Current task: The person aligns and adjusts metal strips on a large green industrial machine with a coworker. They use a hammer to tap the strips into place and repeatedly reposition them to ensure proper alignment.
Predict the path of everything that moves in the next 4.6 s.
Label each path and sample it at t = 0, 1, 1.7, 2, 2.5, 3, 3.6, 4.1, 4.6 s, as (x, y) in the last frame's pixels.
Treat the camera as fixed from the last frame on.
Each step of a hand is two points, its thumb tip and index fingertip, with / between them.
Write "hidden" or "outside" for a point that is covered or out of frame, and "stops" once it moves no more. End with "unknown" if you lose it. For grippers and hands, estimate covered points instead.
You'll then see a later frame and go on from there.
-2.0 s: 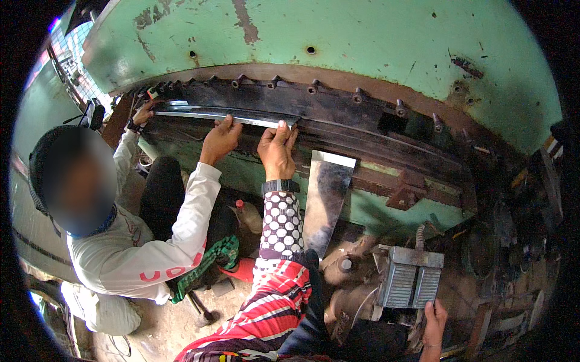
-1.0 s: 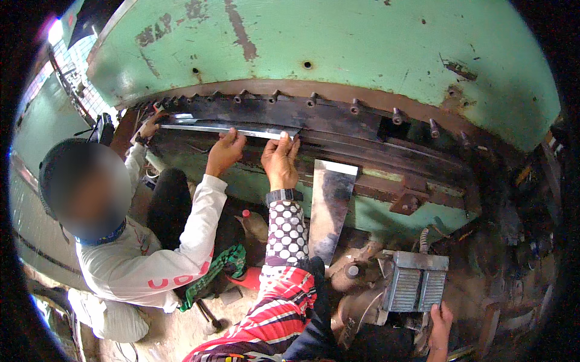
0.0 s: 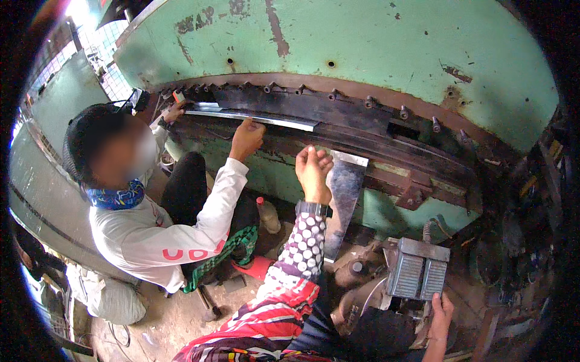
left hand: (310, 148)/(312, 146) (333, 161)/(333, 160) (334, 161)/(335, 159) (334, 160)/(335, 159) (335, 160)/(336, 158) (337, 157)/(339, 157) (336, 156)/(338, 156) (337, 156)/(339, 156) (343, 155)/(344, 154)
right hand: (437, 295)/(433, 294) (437, 289)/(433, 288) (439, 284)/(434, 290) (439, 285)/(433, 287) (438, 283)/(434, 283) (440, 280)/(436, 283) (442, 280)/(438, 278) (440, 279)/(440, 276) (445, 275)/(439, 277)

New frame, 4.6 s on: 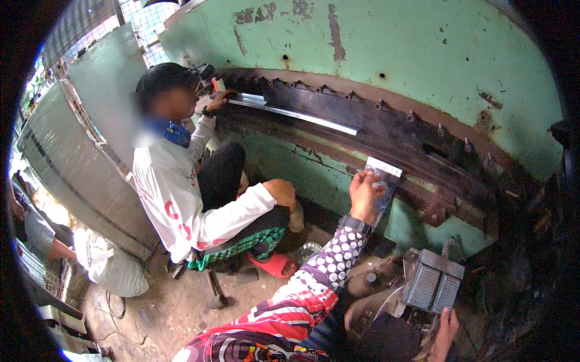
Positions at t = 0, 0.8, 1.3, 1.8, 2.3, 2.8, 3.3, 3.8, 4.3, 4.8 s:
left hand: (370, 173)/(371, 172) (368, 175)/(369, 174) (373, 177)/(374, 175) (379, 178)/(382, 178) (377, 177)/(380, 178) (377, 177)/(381, 178) (377, 177)/(379, 177) (375, 176)/(377, 176) (374, 177)/(377, 178) (364, 166)/(357, 155)
right hand: (447, 308)/(441, 309) (445, 310)/(440, 311) (434, 311)/(444, 307) (402, 320)/(415, 306) (399, 319)/(413, 304) (399, 319)/(415, 305) (393, 319)/(410, 303) (416, 317)/(434, 306) (412, 320)/(431, 307) (390, 324)/(416, 303)

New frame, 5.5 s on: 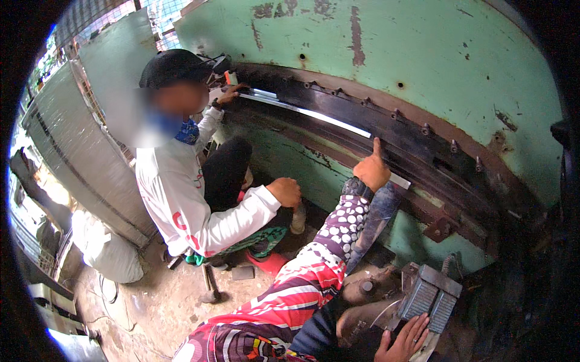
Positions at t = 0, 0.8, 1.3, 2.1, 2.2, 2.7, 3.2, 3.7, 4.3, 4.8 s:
long shiny metal strip: (305, 111) (305, 111) (312, 113) (309, 108) (308, 108) (311, 109) (313, 111) (334, 114) (354, 117) (358, 121)
left hand: (383, 170)/(370, 136) (340, 139)/(340, 140) (346, 130)/(344, 130) (350, 130)/(345, 130) (350, 129)/(345, 129) (357, 131)/(351, 131) (358, 135)/(353, 134) (389, 145)/(386, 145) (414, 149)/(413, 151) (412, 151)/(412, 154)

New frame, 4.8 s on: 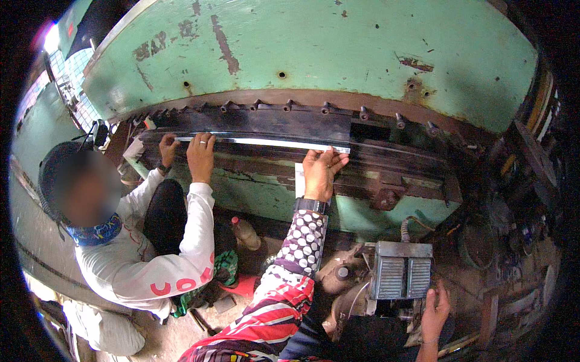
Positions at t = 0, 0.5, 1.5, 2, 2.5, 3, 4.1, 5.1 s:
right hand: (432, 292)/(439, 283) (428, 291)/(426, 290) (419, 294)/(421, 290) (420, 293)/(421, 291) (418, 293)/(421, 290) (421, 292)/(420, 291) (426, 288)/(421, 295) (426, 287)/(426, 284)

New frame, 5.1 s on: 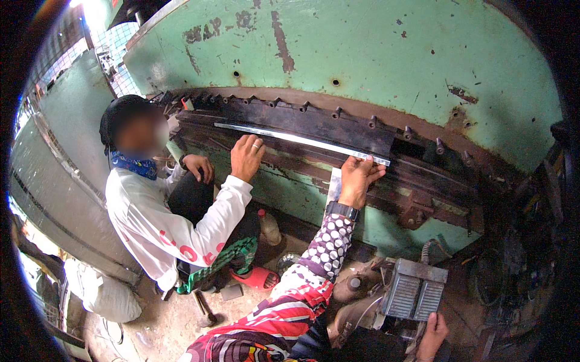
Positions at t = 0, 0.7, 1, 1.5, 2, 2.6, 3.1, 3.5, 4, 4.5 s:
long shiny metal strip: (303, 140) (303, 141) (303, 141) (305, 141) (310, 142) (292, 144) (309, 139) (305, 144) (310, 130) (310, 130)
left hand: (369, 155)/(370, 157) (369, 156)/(370, 157) (369, 154)/(370, 159) (370, 155)/(369, 160) (357, 161)/(353, 143) (362, 168)/(364, 150) (364, 167)/(366, 149) (360, 172)/(359, 152) (348, 196)/(347, 169) (312, 316)/(314, 312)
right hand: (435, 313)/(435, 311) (435, 314)/(434, 311) (436, 312)/(435, 310) (438, 314)/(430, 319) (437, 302)/(451, 286) (365, 170)/(370, 154) (365, 169)/(371, 151) (360, 170)/(366, 153) (379, 175)/(382, 146) (473, 262)/(483, 246)

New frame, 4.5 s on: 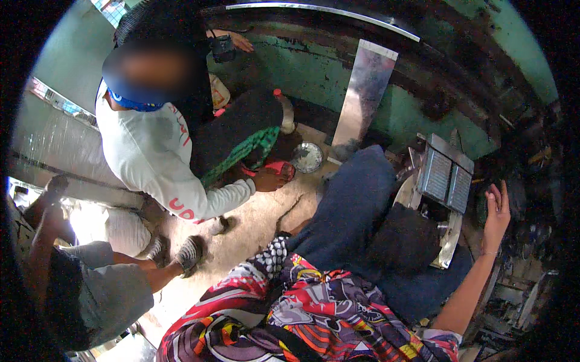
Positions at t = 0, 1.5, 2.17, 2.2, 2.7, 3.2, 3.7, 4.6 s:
left hand: (319, 224)/(321, 219) (333, 132)/(329, 122) (405, 78)/(391, 68) (403, 82)/(390, 72) (401, 138)/(402, 121) (400, 139)/(402, 122) (401, 140)/(403, 123) (387, 103)/(369, 73)
right hand: (491, 191)/(500, 179) (463, 219)/(473, 208) stops

